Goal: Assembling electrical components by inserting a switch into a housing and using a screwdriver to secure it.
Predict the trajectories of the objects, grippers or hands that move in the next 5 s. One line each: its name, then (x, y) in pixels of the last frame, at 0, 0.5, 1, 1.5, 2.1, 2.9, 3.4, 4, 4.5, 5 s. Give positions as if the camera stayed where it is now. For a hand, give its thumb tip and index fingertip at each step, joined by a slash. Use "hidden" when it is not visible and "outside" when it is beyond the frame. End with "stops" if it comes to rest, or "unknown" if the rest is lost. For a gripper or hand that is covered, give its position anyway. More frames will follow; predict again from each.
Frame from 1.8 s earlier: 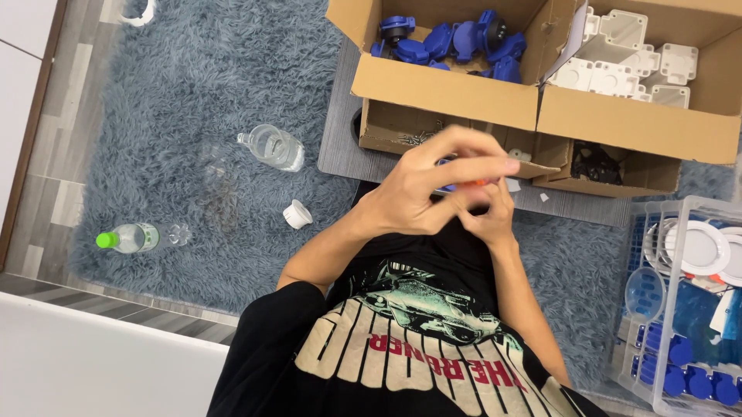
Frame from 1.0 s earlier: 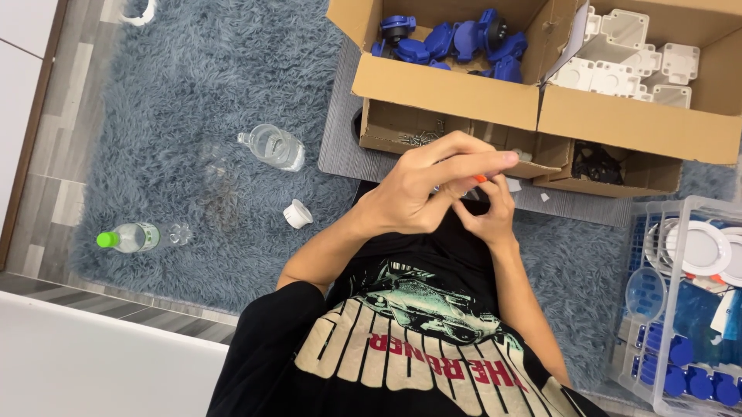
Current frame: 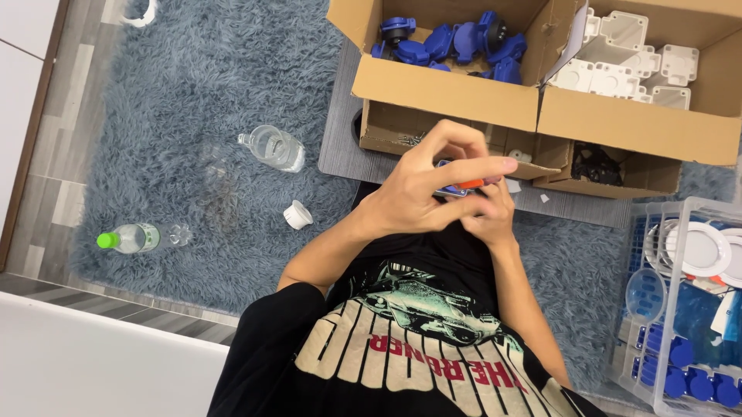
orange-handled screwdriver: (474, 183) (477, 185) (481, 184) (480, 180) (482, 178) (462, 175) (378, 122) (407, 125) (363, 157) (383, 193)
left hand: (493, 201)/(508, 161) (493, 197)/(503, 162) (490, 194)/(506, 161) (488, 187)/(506, 157) (472, 178)/(504, 155) (477, 191)/(489, 147) (410, 131)/(379, 100) (429, 127)/(401, 105) (393, 162)/(322, 151) (410, 208)/(339, 176)
right hand: (448, 194)/(470, 179) (449, 198)/(471, 183) (451, 194)/(470, 180) (448, 196)/(469, 185) (450, 196)/(472, 181) (452, 198)/(473, 179) (451, 200)/(470, 178) (449, 198)/(469, 178) (463, 195)/(483, 176) (474, 199)/(480, 184)

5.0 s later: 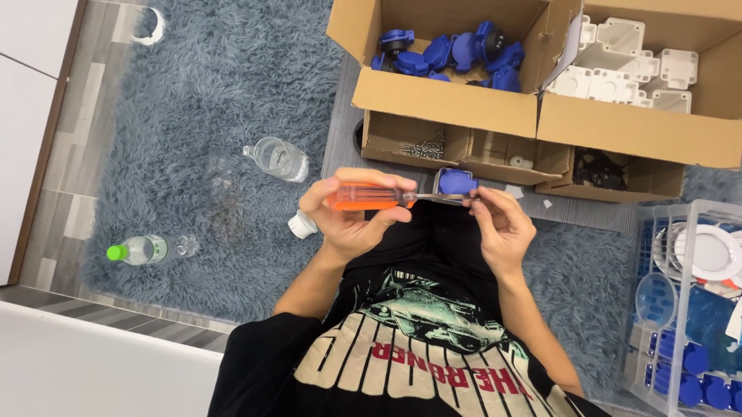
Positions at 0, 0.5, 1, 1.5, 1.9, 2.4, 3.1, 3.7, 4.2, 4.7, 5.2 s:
orange-handled screwdriver: (380, 198) (379, 196) (377, 192) (374, 193) (348, 176) (366, 148) (398, 140) (440, 134) (447, 148) stops
left hand: (408, 213)/(336, 182) (405, 212)/(333, 177) (405, 208)/(332, 174) (399, 209)/(320, 170) (379, 191)/(292, 150) (395, 159)/(325, 112) (432, 165)/(387, 112) (458, 170)/(444, 107) (443, 142)/(470, 122) (454, 159)/(468, 122) (447, 152)/(466, 127)
right hand: (474, 202)/(479, 187) (488, 200)/(490, 194) (489, 200)/(494, 193) (482, 204)/(489, 197) (439, 209)/(447, 198) (431, 198)/(438, 200) (441, 200)/(453, 211) stops

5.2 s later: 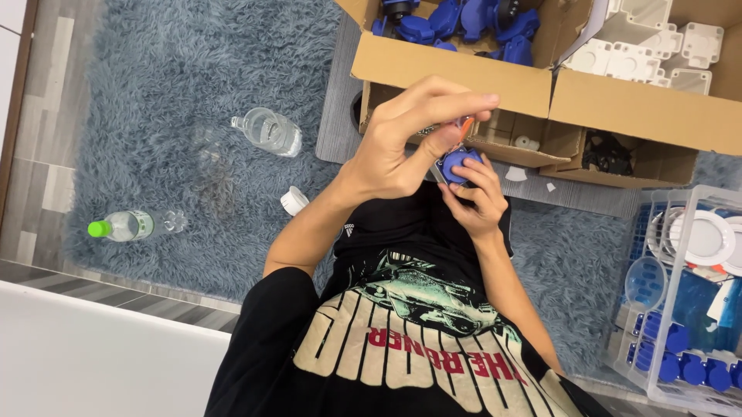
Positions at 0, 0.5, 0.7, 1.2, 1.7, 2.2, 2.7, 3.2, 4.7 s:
orange-handled screwdriver: (464, 125) (459, 122) (454, 129) (452, 126) (454, 128) (455, 133) (456, 131) (460, 135) (457, 139)
left hand: (464, 131)/(489, 104) (462, 127)/(493, 96) (468, 144)/(487, 110) (455, 130)/(486, 97) (455, 129)/(485, 99) (459, 130)/(489, 103) (454, 129)/(490, 102) (454, 132)/(491, 109) (468, 159)/(488, 112)

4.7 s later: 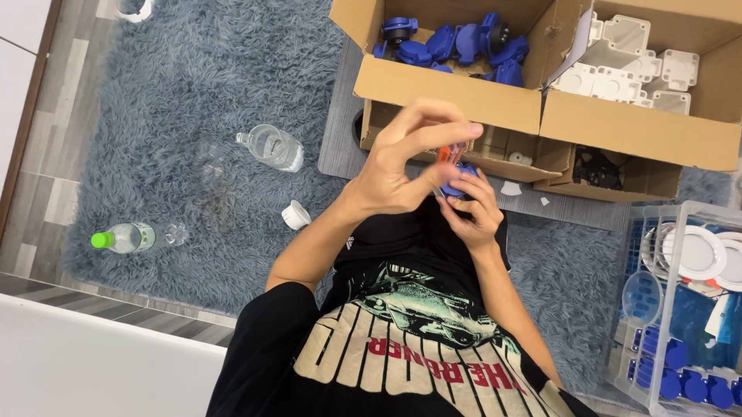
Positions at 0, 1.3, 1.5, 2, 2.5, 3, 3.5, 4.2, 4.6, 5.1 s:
orange-handled screwdriver: (451, 152) (456, 150) (453, 151) (447, 150) (445, 147) (449, 144) (442, 145) (450, 144) (456, 146) (449, 242)
left hand: (461, 171)/(479, 128) (452, 157)/(474, 127) (447, 150)/(477, 127) (458, 163)/(474, 123) (462, 158)/(471, 118) (453, 154)/(468, 117) (440, 147)/(468, 116) (464, 165)/(466, 110) (463, 164)/(471, 105) (440, 248)/(464, 237)
right hand: (439, 195)/(449, 200) (439, 195)/(449, 200) (439, 196)/(449, 200) (439, 196)/(448, 201) (439, 196)/(449, 201) (439, 197)/(448, 202) (438, 197)/(448, 202) (437, 198)/(447, 203) (436, 198)/(447, 201) (435, 215)/(453, 199)

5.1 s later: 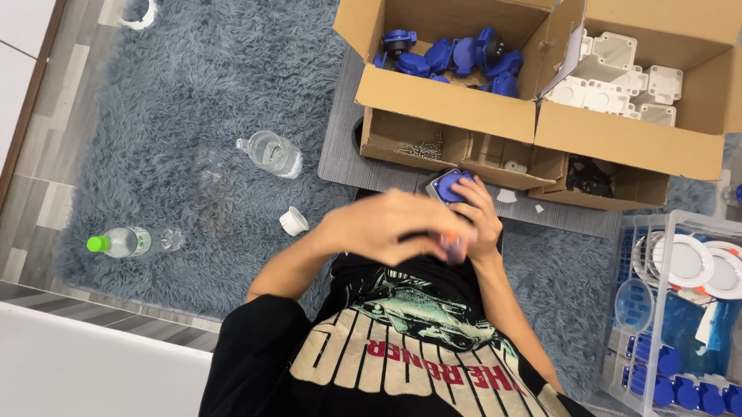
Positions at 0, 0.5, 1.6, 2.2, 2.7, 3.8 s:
orange-handled screwdriver: (451, 242) (428, 274) stops
blue socket in white housing: (450, 188) (451, 188) (446, 226) stops
left hand: (441, 248)/(465, 236) (418, 264)/(430, 279) (438, 249)/(443, 202) (436, 248)/(445, 209) (435, 233)/(446, 204) (438, 234)/(448, 204)
right hand: (435, 217)/(452, 201) (437, 202)/(474, 183) (442, 242)/(459, 207) (454, 248)/(466, 203) (443, 250)/(456, 215) (443, 250)/(458, 214)

